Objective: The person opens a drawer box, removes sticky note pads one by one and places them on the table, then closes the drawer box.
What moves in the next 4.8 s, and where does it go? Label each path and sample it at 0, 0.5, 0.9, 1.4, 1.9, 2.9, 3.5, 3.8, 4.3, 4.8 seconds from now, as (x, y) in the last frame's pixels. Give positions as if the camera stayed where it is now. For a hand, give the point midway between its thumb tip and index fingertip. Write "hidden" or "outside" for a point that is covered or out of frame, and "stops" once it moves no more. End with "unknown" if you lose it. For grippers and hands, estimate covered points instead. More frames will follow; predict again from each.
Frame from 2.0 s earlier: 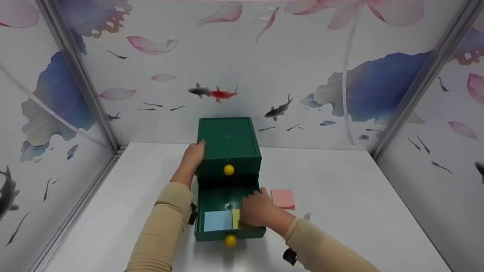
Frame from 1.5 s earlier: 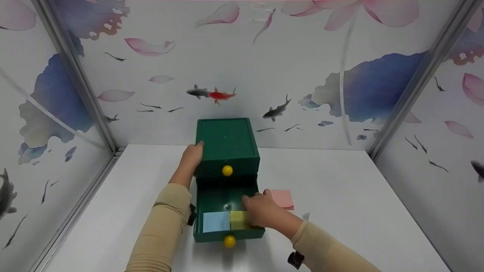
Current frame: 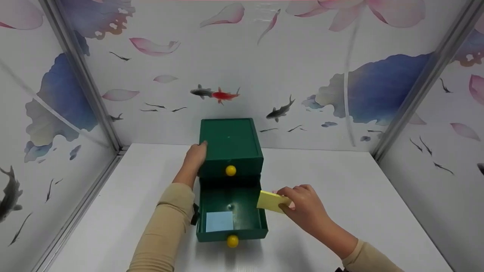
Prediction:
yellow sticky note pad: (272, 202) (289, 207) (302, 209) (314, 202) (315, 200) (312, 198) stops
right hand: (281, 202) (298, 204) (309, 202) (319, 195) (325, 191) (324, 191) (324, 191) (324, 192) (324, 194) (319, 201)

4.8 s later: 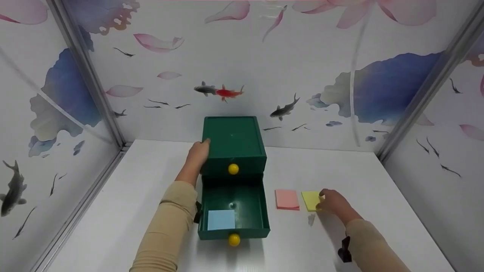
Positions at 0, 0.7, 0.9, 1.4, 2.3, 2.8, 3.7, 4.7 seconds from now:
right hand: (322, 201) (322, 201) (318, 200) (304, 203) (271, 202) (247, 208) (232, 216) (232, 213)

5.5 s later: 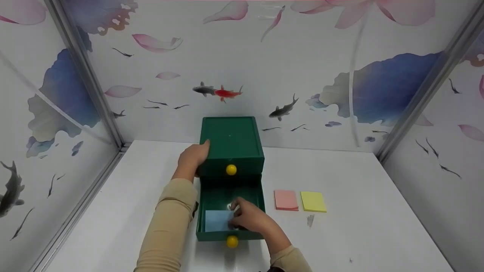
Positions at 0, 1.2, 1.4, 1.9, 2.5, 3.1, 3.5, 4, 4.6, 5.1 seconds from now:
blue sticky note pad: (220, 221) (260, 200) (271, 201) (288, 208) (289, 221) (287, 223) (288, 223) stops
right hand: (233, 215) (272, 194) (284, 195) (302, 203) (302, 215) (302, 219) (304, 218) (306, 216) (289, 214) (267, 214)

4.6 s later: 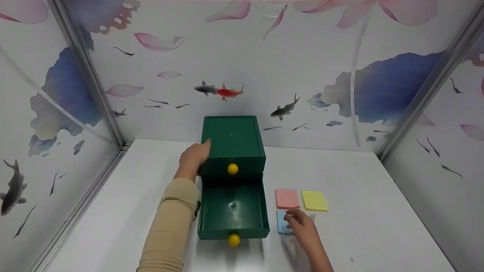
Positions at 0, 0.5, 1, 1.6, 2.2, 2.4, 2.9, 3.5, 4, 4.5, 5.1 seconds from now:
green drawer with yellow knob: (234, 233) (234, 233) (232, 232) (235, 229) (233, 217) (233, 212) (232, 207) (232, 197) (232, 192) (232, 188) (232, 185)
right hand: (290, 213) (269, 213) (267, 214) (268, 210) (267, 203) (267, 200) (266, 196) (265, 185) (266, 178) (265, 173) (263, 170)

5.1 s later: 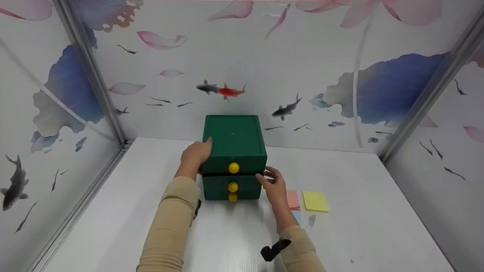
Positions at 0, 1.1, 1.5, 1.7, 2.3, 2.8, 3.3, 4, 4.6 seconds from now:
green drawer with yellow knob: (233, 196) (233, 196) (233, 196) (233, 196) (233, 196) (233, 194) (233, 196) (233, 202) (233, 209)
right hand: (264, 170) (262, 172) (261, 173) (262, 177) (242, 196) (237, 198) (237, 201) (236, 210) (235, 218)

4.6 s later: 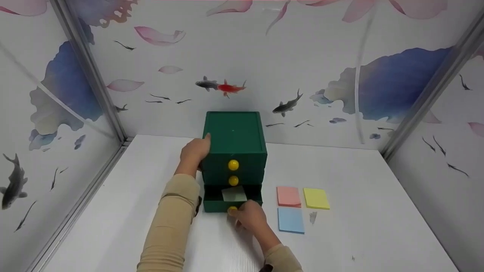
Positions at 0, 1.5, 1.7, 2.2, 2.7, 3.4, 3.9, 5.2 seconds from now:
green drawer with yellow knob: (233, 206) (236, 224) (237, 226) stops
light green sticky note pad: (234, 194) (234, 194) (234, 194) (234, 194) (234, 194) (234, 194) (234, 194) (226, 218)
right hand: (236, 215) (241, 231) (242, 234) (244, 236) (244, 228) (245, 199) (243, 199) (241, 201)

